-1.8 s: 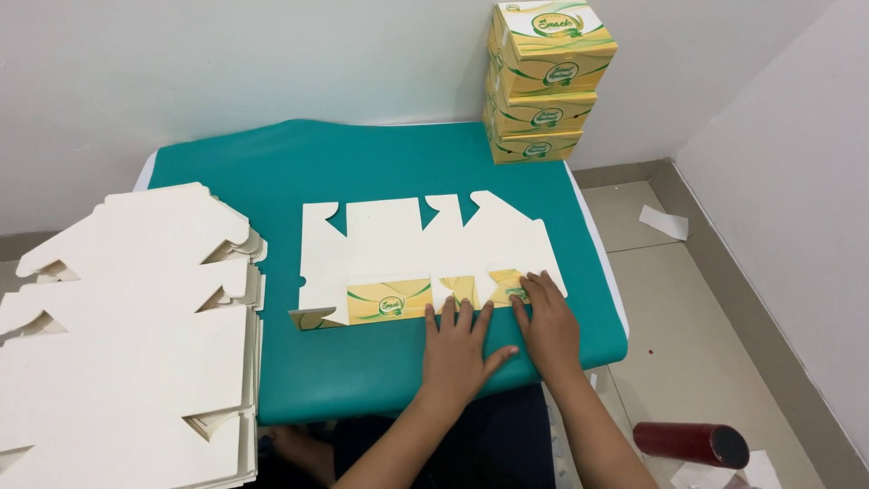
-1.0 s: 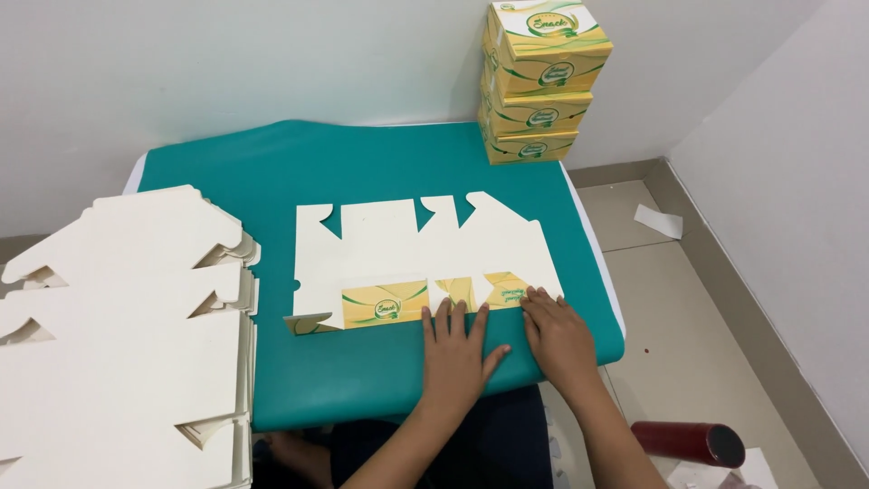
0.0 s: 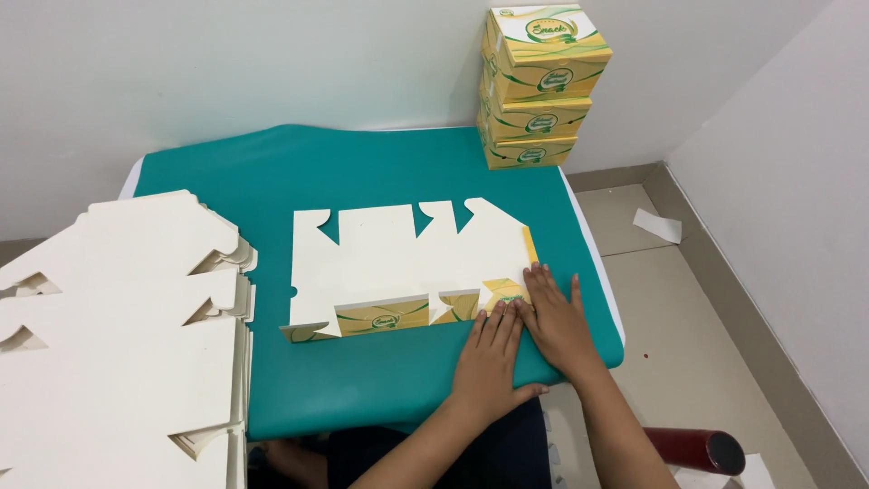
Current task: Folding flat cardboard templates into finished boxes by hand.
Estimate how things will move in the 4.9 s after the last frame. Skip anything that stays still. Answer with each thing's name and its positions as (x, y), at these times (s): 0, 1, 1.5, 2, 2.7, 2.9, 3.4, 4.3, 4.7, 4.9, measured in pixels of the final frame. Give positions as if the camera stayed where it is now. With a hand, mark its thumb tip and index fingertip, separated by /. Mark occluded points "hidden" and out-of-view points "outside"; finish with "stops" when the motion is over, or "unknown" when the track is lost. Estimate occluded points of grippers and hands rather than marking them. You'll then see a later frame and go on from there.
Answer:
yellow and white cardboard snack box template: (414, 268) (442, 289) (410, 289) (420, 284) (426, 287) (427, 287) (424, 287) (424, 289) (425, 286) (425, 282)
left hand: (548, 388)/(517, 311) (493, 410)/(503, 395) (311, 376)/(280, 337) (290, 377)/(279, 345) (329, 373)/(307, 340) (336, 375)/(321, 339) (360, 367)/(333, 335) (382, 362)/(378, 325) (378, 369)/(376, 325) (377, 369)/(366, 324)
right hand: (518, 301)/(529, 270) (548, 282)/(532, 259) (454, 378)/(454, 366) (347, 335)/(350, 326) (329, 359)/(315, 339) (344, 365)/(331, 339) (385, 360)/(373, 331) (397, 392)/(389, 347) (413, 326)/(412, 289) (408, 329)/(419, 274)

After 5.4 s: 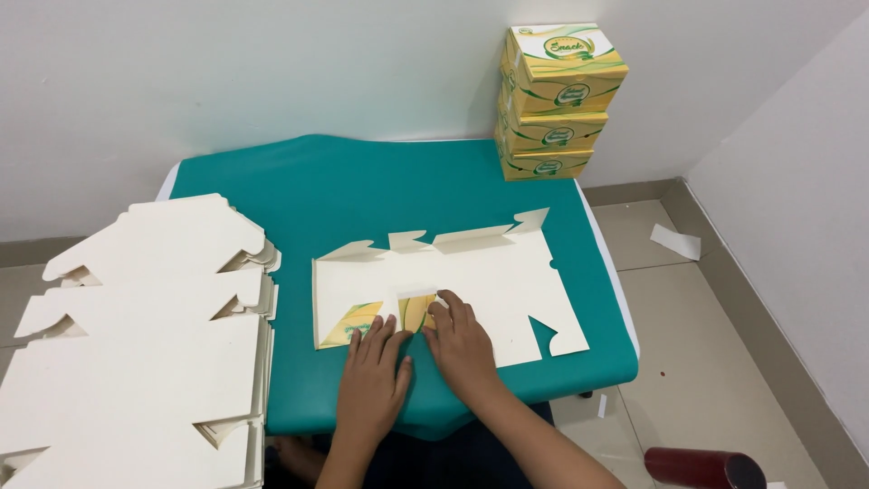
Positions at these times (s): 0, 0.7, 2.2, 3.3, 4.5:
left hand: (409, 359)/(405, 333) (407, 359)/(404, 329) (449, 352)/(446, 330) stops
right hand: (426, 327)/(434, 305) (415, 347)/(411, 328) (465, 381)/(466, 334) (479, 335)/(477, 321) (538, 355)/(562, 323)

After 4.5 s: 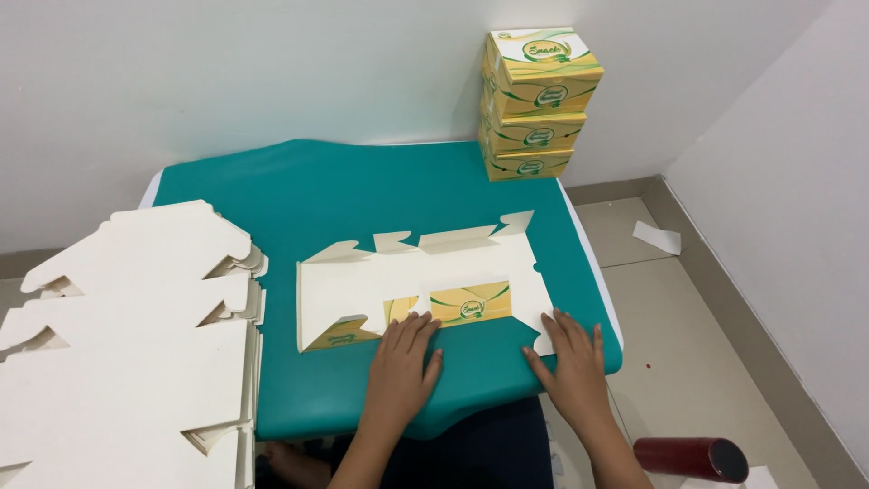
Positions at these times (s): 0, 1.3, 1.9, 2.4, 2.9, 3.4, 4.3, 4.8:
left hand: (440, 350)/(435, 321) (452, 332)/(422, 282) (456, 319)/(460, 303) (457, 321)/(460, 306) (409, 345)/(379, 314) (408, 349)/(379, 312) (444, 318)/(446, 305) (452, 320)/(457, 304)
right hand: (524, 349)/(547, 317) (549, 306)/(545, 288) (508, 306)/(498, 292) (487, 308)/(478, 305) (486, 307)/(486, 302) (486, 302)/(485, 293) (486, 305)/(487, 300) (487, 312)/(486, 307)

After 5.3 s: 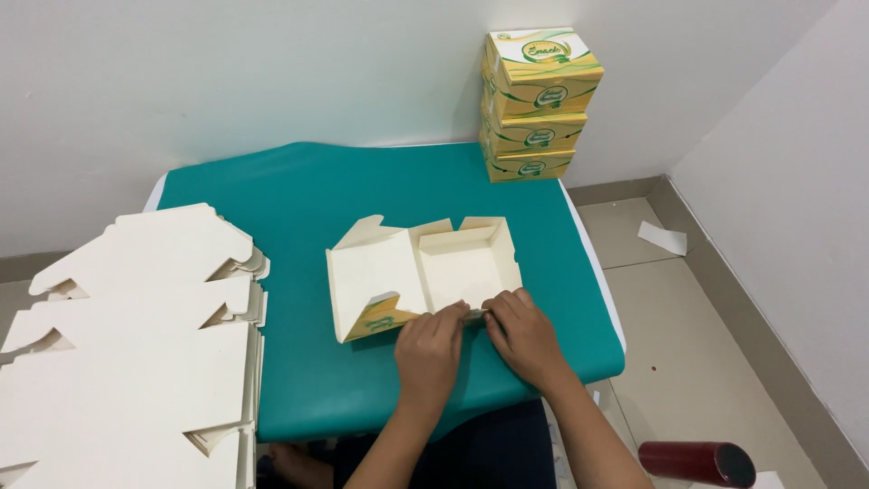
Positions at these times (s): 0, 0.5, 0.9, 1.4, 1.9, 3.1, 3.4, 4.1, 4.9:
yellow and white cardboard snack box template: (425, 274) (429, 268) (427, 259) (416, 242) (457, 217) (456, 207) (456, 206) (449, 204) (448, 201)
left hand: (457, 320)/(462, 307) (473, 319)/(471, 315) (406, 317)/(402, 298) (408, 312)/(412, 288) (408, 261)/(411, 252) (412, 261)/(409, 252) (410, 259)/(408, 245) (403, 252)/(391, 243) (408, 251)/(405, 219)
right hand: (486, 315)/(485, 309) (489, 319)/(487, 300) (513, 295)/(509, 280) (443, 312)/(427, 282) (437, 259)/(435, 251) (449, 238)/(447, 234) (439, 243)/(431, 233) (433, 255)/(423, 245) (432, 254)/(423, 246)

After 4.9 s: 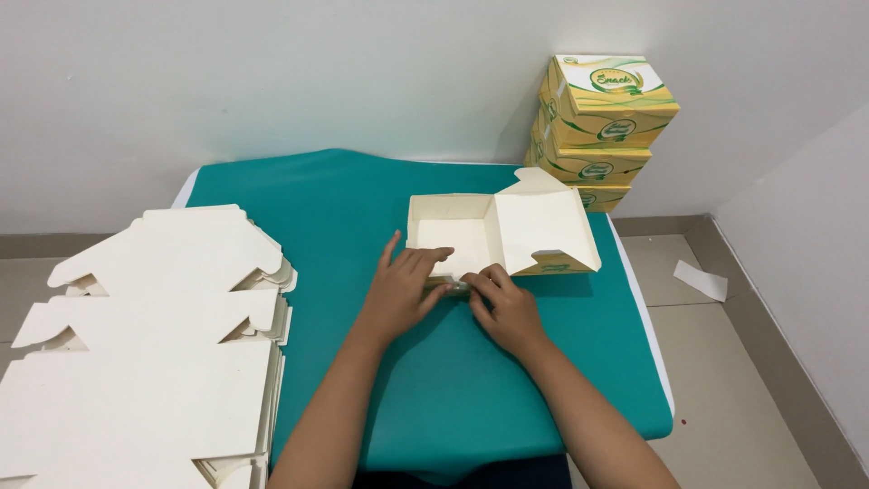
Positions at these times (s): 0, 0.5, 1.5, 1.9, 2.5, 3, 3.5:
yellow and white cardboard snack box template: (497, 235) (495, 237) (452, 274) (448, 272) (458, 275) stops
left hand: (447, 286)/(449, 251) (449, 275)/(437, 218) (402, 242)/(400, 223) (402, 237)/(396, 215) (418, 257)/(406, 221) stops
right hand: (473, 291)/(463, 280) (472, 294)/(470, 289) (532, 257)/(521, 236) (519, 274)/(509, 238) (515, 271)/(518, 236) (510, 272)/(515, 230) (513, 277)/(519, 238)

